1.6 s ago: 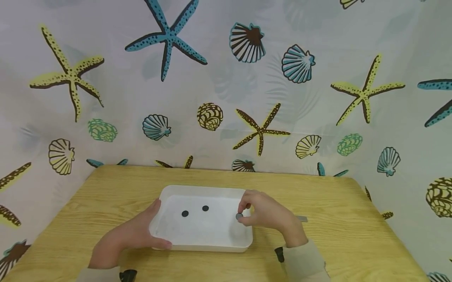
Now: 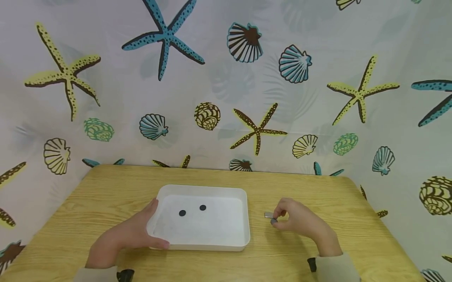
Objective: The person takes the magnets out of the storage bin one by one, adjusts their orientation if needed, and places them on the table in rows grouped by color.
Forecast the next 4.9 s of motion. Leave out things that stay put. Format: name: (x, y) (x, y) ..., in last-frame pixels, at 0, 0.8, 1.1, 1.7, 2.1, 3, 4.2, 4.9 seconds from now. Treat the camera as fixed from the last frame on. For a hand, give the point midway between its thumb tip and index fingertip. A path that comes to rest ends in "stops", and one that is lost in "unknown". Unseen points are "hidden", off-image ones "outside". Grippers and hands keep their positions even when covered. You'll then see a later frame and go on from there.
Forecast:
round dark gray magnet: (273, 221) (269, 227) (268, 232) (268, 232) (268, 232) (268, 233) hidden hidden
right hand: (258, 215) (253, 220) (253, 223) (252, 222) (252, 222) (232, 200) (208, 201) (202, 192)

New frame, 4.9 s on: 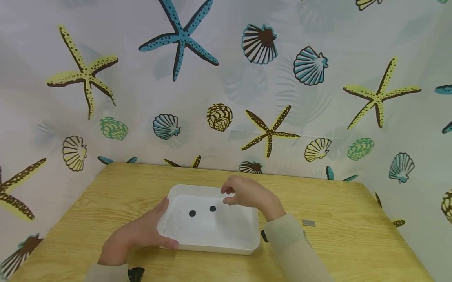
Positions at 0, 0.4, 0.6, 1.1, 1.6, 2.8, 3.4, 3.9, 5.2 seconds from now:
round black magnet: (213, 208) (213, 208) (213, 208) (213, 208) (212, 209) (211, 200) (217, 198) (239, 200) (307, 208)
right hand: (212, 193) (205, 194) (202, 196) (202, 201) (202, 203) (201, 196) (207, 195) (226, 196) (288, 203)

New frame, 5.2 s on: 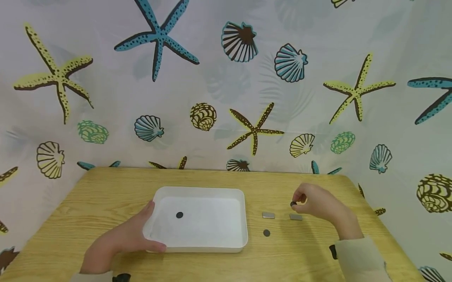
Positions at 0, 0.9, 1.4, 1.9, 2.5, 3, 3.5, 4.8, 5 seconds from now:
round black magnet: (293, 204) (288, 223) (285, 232) stops
right hand: (274, 200) (270, 216) (267, 226) (268, 219) (267, 209) (259, 206) (238, 197) (183, 206) (179, 207)

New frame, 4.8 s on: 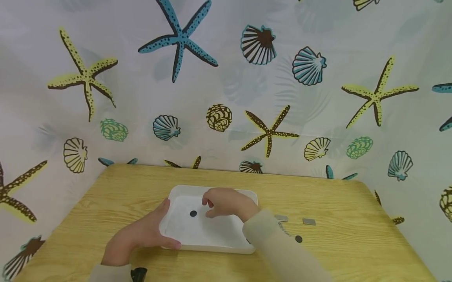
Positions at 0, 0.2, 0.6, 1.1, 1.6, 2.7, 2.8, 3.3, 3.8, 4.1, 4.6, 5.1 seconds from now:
round black magnet: (193, 213) (193, 213) (193, 213) (193, 213) (194, 212) (217, 202) (222, 202) (246, 200) (265, 203) (278, 205) (307, 211) (321, 221)
right hand: (197, 204) (193, 205) (186, 207) (185, 208) (186, 207) (208, 198) (212, 197) (234, 196) (252, 198) (263, 200) (289, 206) (300, 215)

